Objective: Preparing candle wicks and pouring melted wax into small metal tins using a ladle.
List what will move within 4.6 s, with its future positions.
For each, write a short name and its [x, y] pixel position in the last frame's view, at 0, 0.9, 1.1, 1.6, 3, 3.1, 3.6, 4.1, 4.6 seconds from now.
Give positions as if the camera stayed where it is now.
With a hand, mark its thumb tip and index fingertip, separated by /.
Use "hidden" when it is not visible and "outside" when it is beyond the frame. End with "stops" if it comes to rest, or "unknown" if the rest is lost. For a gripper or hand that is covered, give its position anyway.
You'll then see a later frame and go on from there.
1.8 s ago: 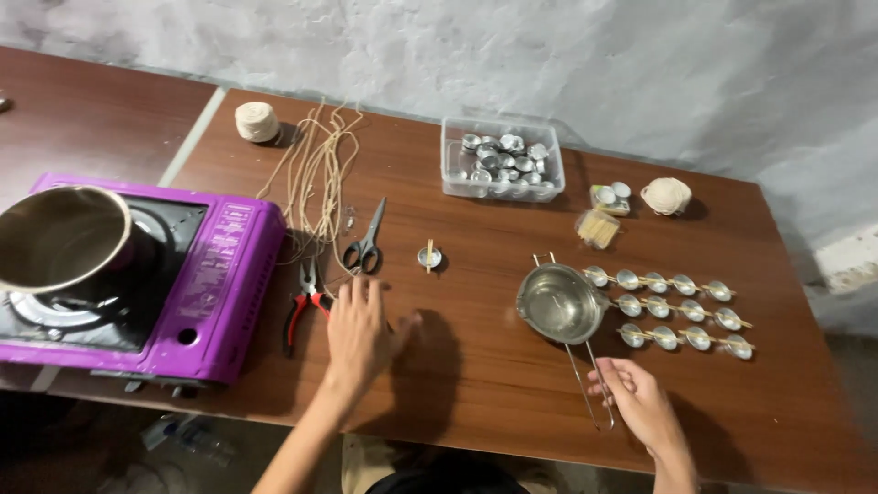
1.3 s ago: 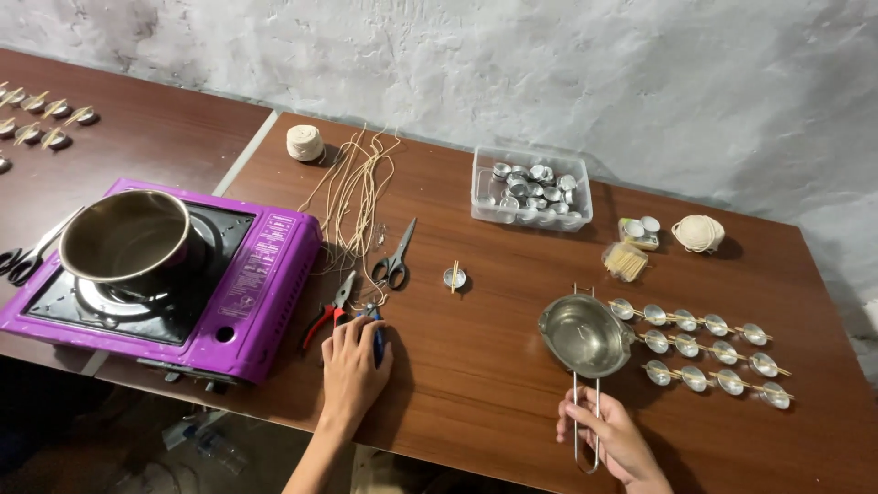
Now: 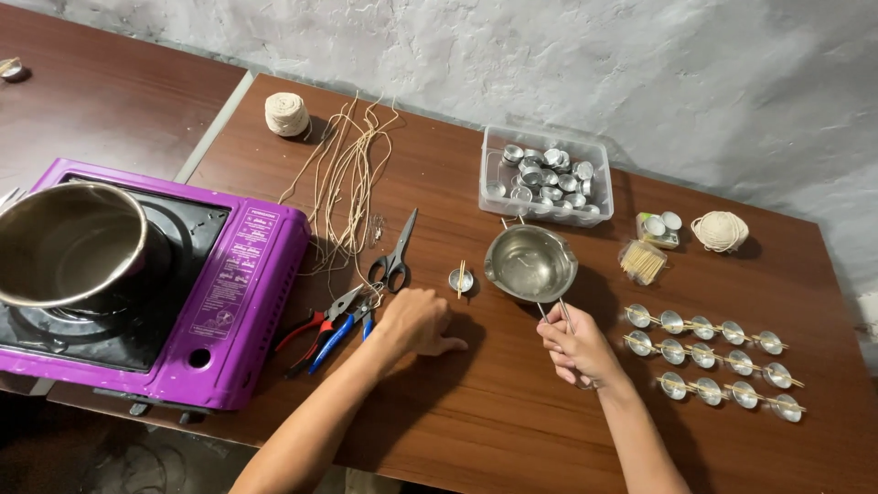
left hand: [461, 351]/[434, 332] [450, 339]/[425, 328] stops
right hand: [539, 327]/[542, 326] [523, 322]/[529, 322] [525, 322]/[530, 321] [524, 320]/[530, 321] [521, 319]/[526, 320] [522, 318]/[527, 319] [522, 319]/[527, 320] [522, 320]/[528, 320] [539, 342]/[544, 344]

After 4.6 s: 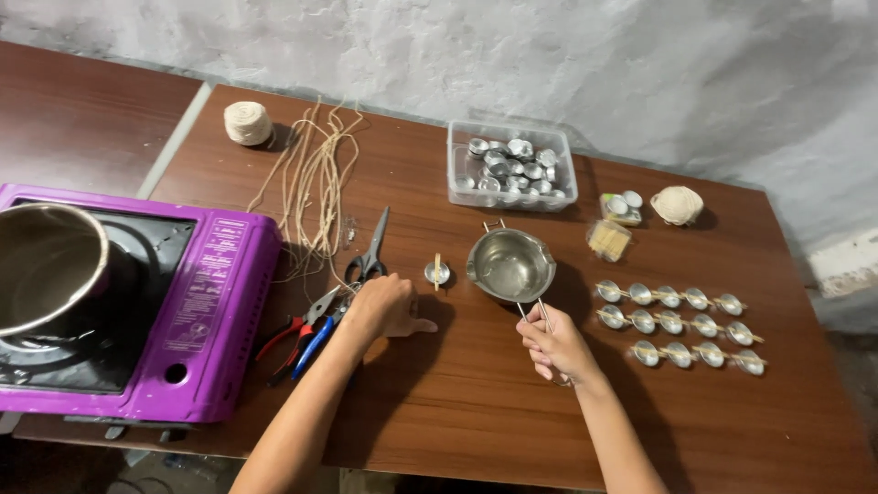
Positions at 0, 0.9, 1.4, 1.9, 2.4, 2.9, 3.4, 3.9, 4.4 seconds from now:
steel pouring ladle with wire handle: [510, 266] [584, 360] [619, 388] [623, 392] [623, 391] [599, 374] [584, 364] [583, 361] [573, 346]
small metal tin with wick and toothpicks: [608, 291] [608, 291] [608, 291] [608, 291] [606, 288] [510, 275] [481, 270] stops
left hand: [431, 330]/[408, 320] [476, 291]/[477, 278] [576, 289]/[607, 257] [605, 303]/[632, 260] [605, 300]/[627, 261] [514, 286]/[526, 237] [486, 282]/[483, 252] [487, 283]/[475, 253] [485, 282]/[480, 231]
right hand: [517, 325]/[522, 326] [592, 434]/[612, 442] [627, 464]/[646, 474] [630, 468]/[649, 478] [630, 468]/[648, 475] [606, 447]/[626, 455] [594, 437]/[612, 444] [590, 435]/[607, 441] [576, 418]/[592, 422]

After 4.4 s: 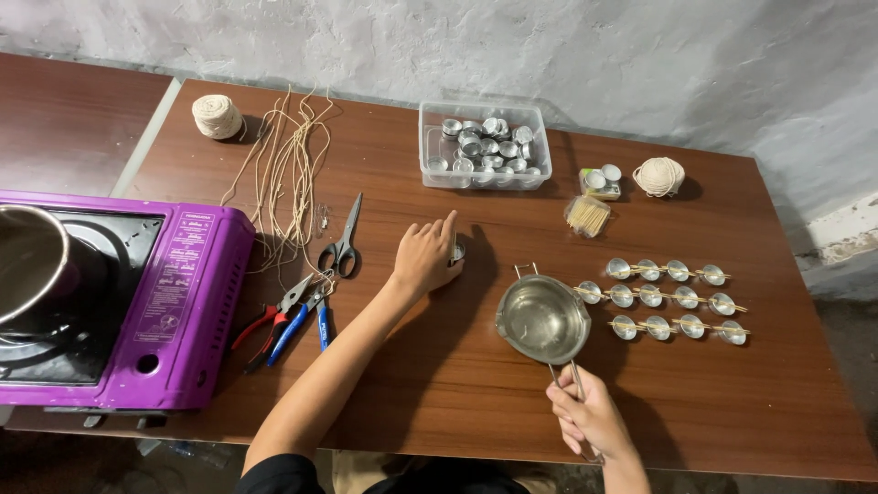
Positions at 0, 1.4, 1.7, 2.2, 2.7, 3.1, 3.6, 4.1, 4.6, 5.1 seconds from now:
steel pouring ladle with wire handle: [543, 320] [517, 288] [501, 282] [482, 272] [473, 269] [464, 265] stops
small metal tin with wick and toothpicks: [456, 252] [406, 305] [405, 302] stops
left hand: [461, 261]/[452, 210] [410, 312]/[385, 264] [410, 310]/[382, 264] [412, 311]/[381, 258] [412, 311]/[382, 259] [412, 318]/[377, 261] [375, 344]/[359, 342] [341, 344]/[325, 353] stops
right hand: [546, 389]/[563, 393] [519, 352]/[536, 356] [505, 346]/[522, 349] [487, 336]/[490, 337] [479, 332]/[482, 333] [469, 328]/[475, 329] [467, 333]/[474, 333] [465, 337]/[472, 336] [467, 334]/[483, 337] [468, 340]/[473, 337]

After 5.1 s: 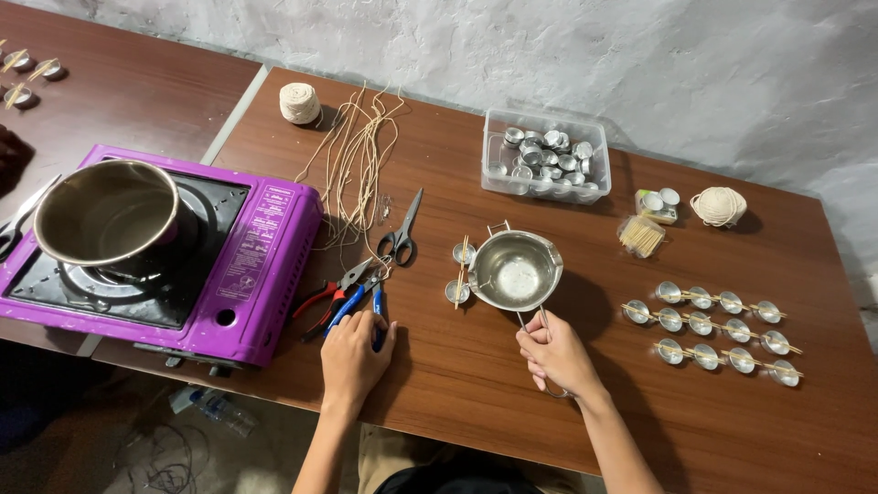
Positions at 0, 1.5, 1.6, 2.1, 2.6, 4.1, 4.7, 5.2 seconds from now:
steel pouring ladle with wire handle: [516, 272] [656, 369] [691, 390] [757, 429] [726, 402] [609, 338] [578, 336] [573, 335]
small metal tin with wick and toothpicks: [637, 312] [637, 312] [637, 312] [641, 308] [593, 326] [435, 338] stops
left hand: [394, 326]/[379, 333] [544, 322]/[547, 291] [578, 321]/[576, 286] [638, 326]/[649, 290] [592, 338]/[576, 319] [436, 376]/[433, 302] [439, 375]/[434, 318] [422, 362]/[423, 310]
right hand: [516, 339]/[521, 337] [656, 448]/[676, 461] [688, 473]/[710, 488] outside [723, 485]/outside [616, 411]/[636, 422] [591, 408]/[607, 416] [585, 407]/[602, 415]

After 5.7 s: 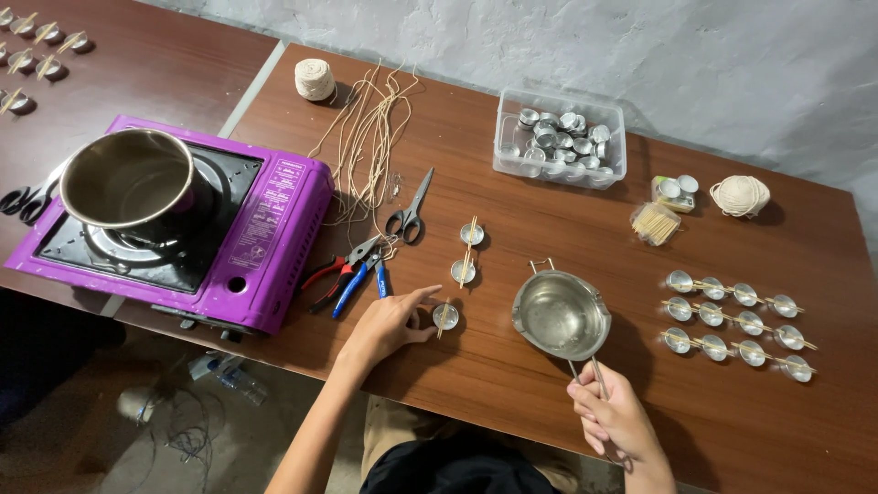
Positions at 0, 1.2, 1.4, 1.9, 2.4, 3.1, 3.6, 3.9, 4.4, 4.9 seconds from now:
steel pouring ladle with wire handle: [561, 316] [531, 297] [528, 296] [526, 291] [523, 289] [521, 288] [521, 290] [522, 291] [527, 297] [585, 311]
small metal tin with wick and toothpicks: [444, 317] [459, 313] stops
left hand: [426, 333]/[440, 290] [444, 332]/[450, 275] [445, 332]/[449, 275] [447, 330]/[448, 274] [448, 330]/[449, 274] [443, 330]/[448, 273] [444, 329]/[448, 273] [445, 329]/[447, 273] [444, 329]/[448, 270] [435, 324]/[434, 260]
right hand: [568, 385]/[583, 392] [530, 363]/[546, 370] [528, 361]/[544, 369] [522, 357]/[538, 364] [522, 356]/[537, 365] [521, 356]/[535, 363] [521, 357]/[535, 364] [522, 359]/[537, 365] [529, 360]/[548, 369] [584, 380]/[603, 390]

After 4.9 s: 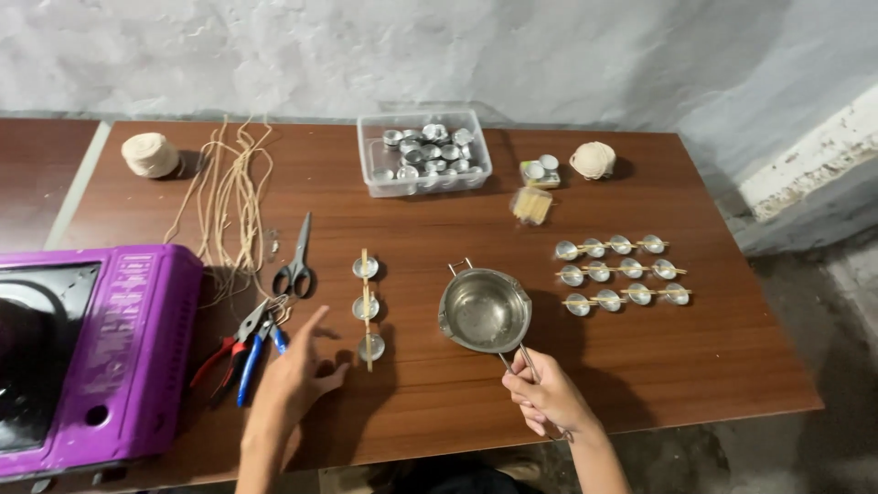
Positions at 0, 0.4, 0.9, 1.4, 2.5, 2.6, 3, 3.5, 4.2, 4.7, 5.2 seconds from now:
steel pouring ladle with wire handle: [484, 310] [545, 342] [626, 369] [647, 375] [590, 335] [578, 328] [546, 315] stops
small metal tin with wick and toothpicks: [567, 250] [567, 250] [567, 250] [571, 252] [452, 253] [439, 257] [409, 260] stops
left hand: [346, 371]/[324, 308] [397, 290]/[398, 274] [531, 261]/[552, 227] [561, 267]/[576, 240] [447, 267]/[432, 247] [437, 273]/[419, 250] [414, 275]/[388, 255] [405, 238]/[407, 243] [414, 245]/[408, 246] [406, 239]/[401, 243] [405, 255]/[415, 254]
right hand: [500, 375]/[520, 379] [564, 416]/[584, 421] [638, 447]/[656, 453] [656, 453]/[674, 457] [608, 409]/[623, 408] [596, 400]/[608, 404] [563, 382]/[581, 385] stops

